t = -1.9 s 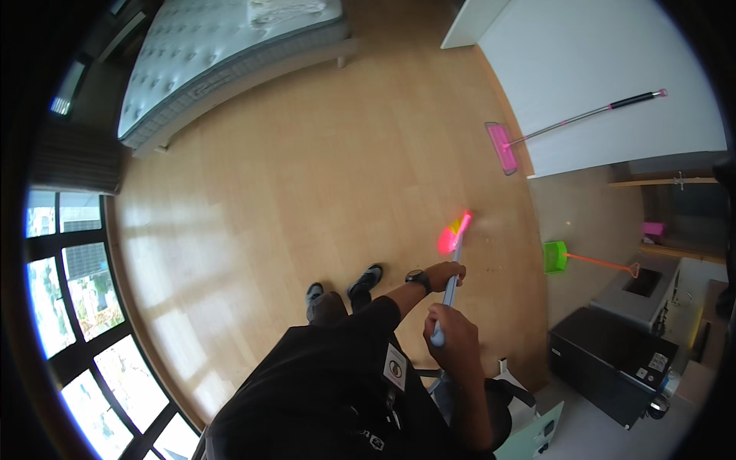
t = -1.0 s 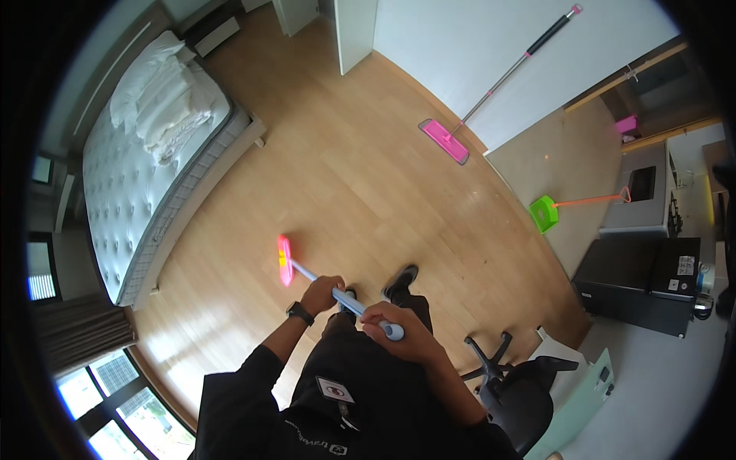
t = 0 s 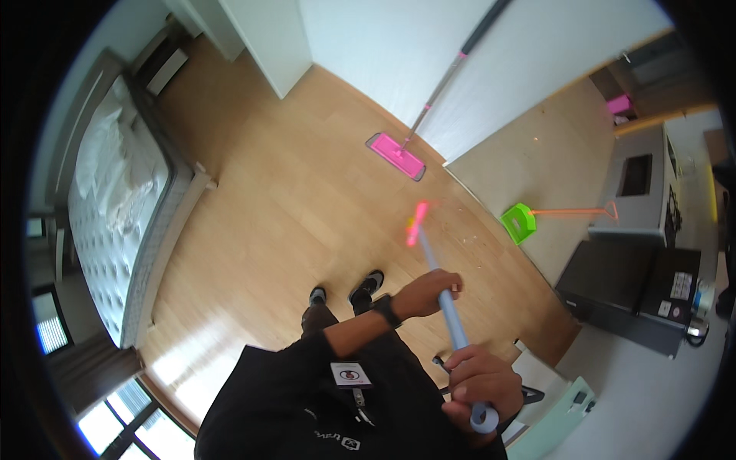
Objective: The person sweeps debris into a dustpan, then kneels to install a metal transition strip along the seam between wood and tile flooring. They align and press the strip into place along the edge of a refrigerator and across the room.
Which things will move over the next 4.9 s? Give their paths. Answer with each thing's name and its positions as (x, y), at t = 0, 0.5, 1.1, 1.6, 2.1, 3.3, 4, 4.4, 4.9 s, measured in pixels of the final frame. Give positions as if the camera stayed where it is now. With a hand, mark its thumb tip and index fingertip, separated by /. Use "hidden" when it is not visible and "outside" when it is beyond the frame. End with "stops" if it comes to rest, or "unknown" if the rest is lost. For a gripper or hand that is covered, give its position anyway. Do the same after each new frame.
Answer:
pink broom with blue handle: (429, 255) (486, 274) (526, 285) (417, 320) (387, 317) (366, 364) (502, 295) (432, 382) (350, 436)
left hand: (456, 297)/(456, 291) (457, 287)/(457, 285) (481, 298)/(511, 296) (493, 135)/(489, 125) (491, 109)/(501, 102) (505, 151)/(516, 148) (531, 193)/(528, 188) (534, 221)/(531, 215) (495, 238)/(496, 235)
right hand: (435, 398)/(454, 394) (475, 333)/(479, 328) (491, 306)/(489, 303) (330, 317)/(346, 323) (364, 284)/(357, 285) (334, 329)/(333, 339) (475, 282)/(469, 281) (411, 362)/(405, 363) (341, 423)/(338, 422)

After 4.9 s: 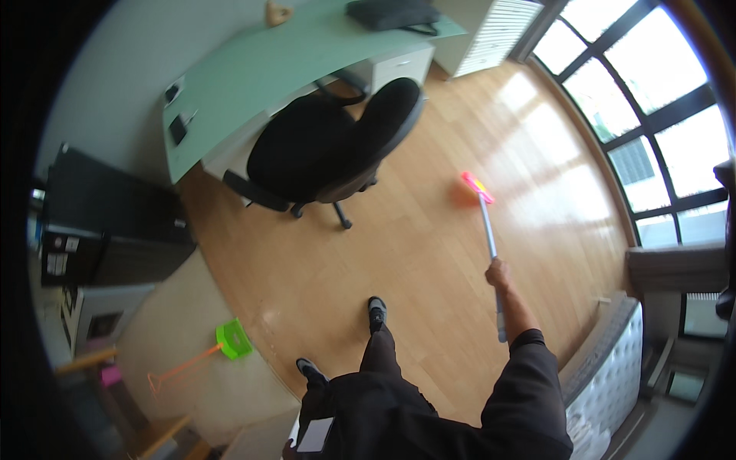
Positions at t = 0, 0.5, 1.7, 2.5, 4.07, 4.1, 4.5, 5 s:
pink broom with blue handle: (489, 236) (387, 293) (168, 233) (217, 299) (241, 364) (240, 365) (231, 368) (275, 379)
green dustpan with orange handle: (230, 340) (230, 340) (230, 340) (226, 341) (197, 379) (198, 381) (208, 410) (233, 412)
left hand: (299, 437)/(293, 429) (307, 449)/(300, 439) (154, 388)/(142, 385) (164, 378)/(164, 376) (159, 429)/(159, 427) (161, 432)/(161, 429) (174, 451)/(173, 449) outside
right hand: (490, 267)/(493, 266) (406, 336)/(408, 323) (183, 256)/(184, 245) (249, 352)/(249, 337) (289, 424)/(284, 409) (290, 428)/(285, 413) (280, 397)/(274, 386) (346, 405)/(336, 395)

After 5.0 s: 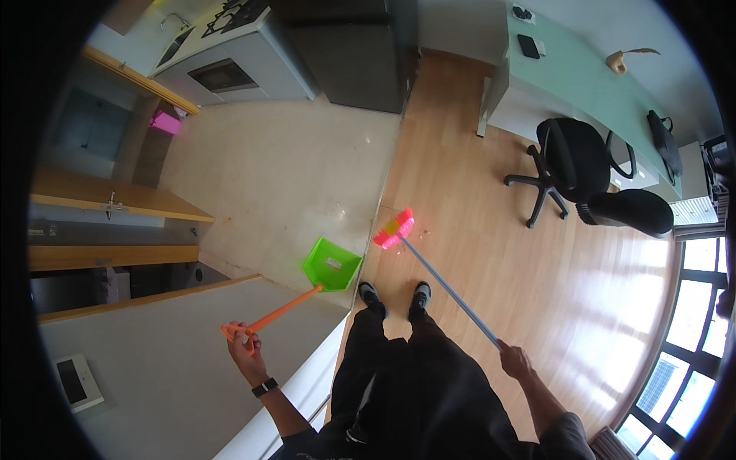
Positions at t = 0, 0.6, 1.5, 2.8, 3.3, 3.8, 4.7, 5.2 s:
pink broom with blue handle: (444, 284) (462, 299) (456, 244) (428, 192) (423, 177) (422, 173) (413, 180) (365, 241)
green dustpan with orange handle: (329, 269) (325, 279) (317, 185) (323, 137) (324, 140) (329, 143) stops
left hand: (236, 330)/(235, 322) (235, 356)/(234, 345) (221, 187)/(221, 180) (265, 110)/(262, 108) (259, 109)/(258, 107) (255, 96)/(243, 97) (290, 74)/(289, 65) (338, 103)/(348, 97)
right hand: (501, 353)/(498, 340) (523, 350)/(519, 339) (460, 318)/(466, 316) (409, 257)/(412, 264) (396, 224)/(396, 231) (399, 209)/(398, 214) (379, 216)/(382, 221) (276, 245)/(282, 256)

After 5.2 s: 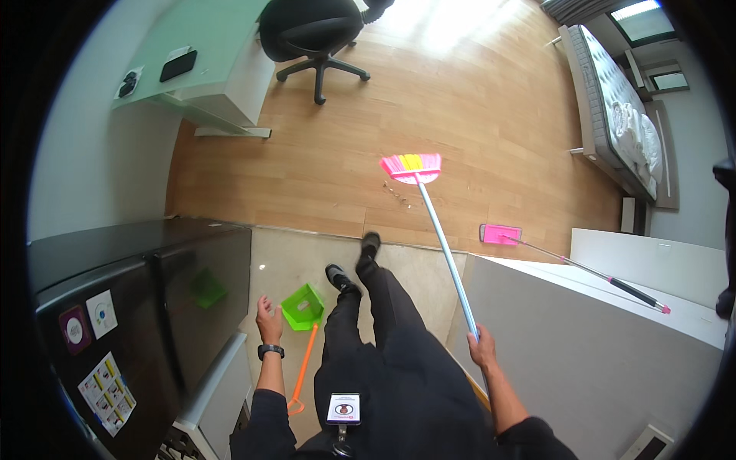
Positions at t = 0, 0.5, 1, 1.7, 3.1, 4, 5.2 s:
pink broom with blue handle: (444, 245) (458, 261) (454, 264) (460, 256) (365, 203) (326, 215) (416, 215)
long metal transition strip: (343, 237) (343, 237) (363, 248) (368, 253) (342, 264) (348, 262) (349, 266)
left hand: (277, 307)/(265, 295) (353, 261)/(349, 248) (364, 248)/(363, 243) (366, 249)/(364, 247) (369, 274)/(370, 274) (374, 273)/(374, 272) (369, 279)/(368, 272)
right hand: (470, 334)/(475, 326) (471, 343)/(471, 342) (464, 344)/(462, 348) (472, 341)/(472, 341) (414, 261)/(409, 244) (384, 241)/(372, 230) (467, 275)/(463, 261)

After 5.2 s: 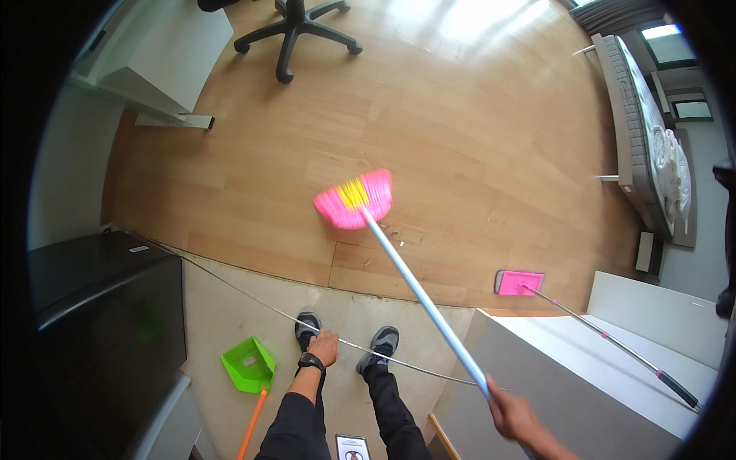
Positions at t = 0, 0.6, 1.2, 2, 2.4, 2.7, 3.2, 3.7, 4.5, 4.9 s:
pink broom with blue handle: (414, 284) (449, 332) (434, 392) (433, 339) (412, 362) (415, 296) (383, 409) (424, 337) (383, 392) (390, 414)
long metal transition strip: (308, 327) (345, 307) (387, 235) (383, 274) (379, 301) (379, 294) (387, 292) (380, 289) (368, 286) (369, 291)
left hand: (335, 351)/(334, 340) (339, 312)/(336, 304) (342, 241)/(338, 240) (340, 274)/(336, 273) (341, 300)/(336, 298) (338, 297)/(333, 294) (335, 298)/(330, 294) (330, 302)/(327, 287) (337, 299)/(335, 285) (340, 304)/(341, 289)
right hand: (492, 404)/(489, 379) outside outside outside/(461, 443) outside (431, 398)/(434, 384) outside (441, 451)/(443, 441) outside outside

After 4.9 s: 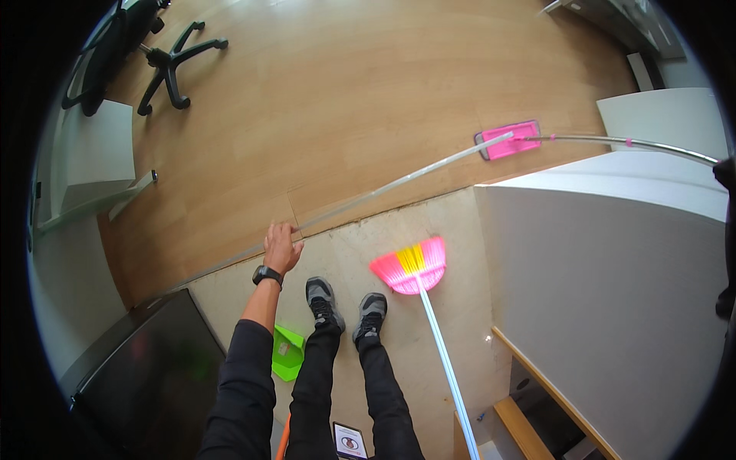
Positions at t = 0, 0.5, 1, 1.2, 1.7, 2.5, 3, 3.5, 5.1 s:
pink broom with blue handle: (442, 345) (521, 377) (533, 353) (528, 334) (528, 334) (528, 334) (528, 334) (528, 334) hidden
long metal transition strip: (322, 216) (349, 195) (327, 209) (322, 213) (318, 189) (308, 180) (318, 185) (315, 194) (294, 237)
left hand: (301, 243)/(294, 228) (284, 245)/(280, 231) (286, 238)/(282, 230) (286, 235)/(283, 230) (276, 220)/(275, 215) (271, 207)/(269, 204) (280, 211)/(279, 208) (279, 219)/(279, 215) (338, 223)/(339, 222)
right hand: outside (585, 448)/(593, 439) (594, 397)/(612, 369) (543, 364)/(557, 338) (355, 233)/(366, 221) (357, 224)/(359, 222) (358, 224)/(361, 225) (322, 219)/(344, 197) (366, 215)/(366, 207)

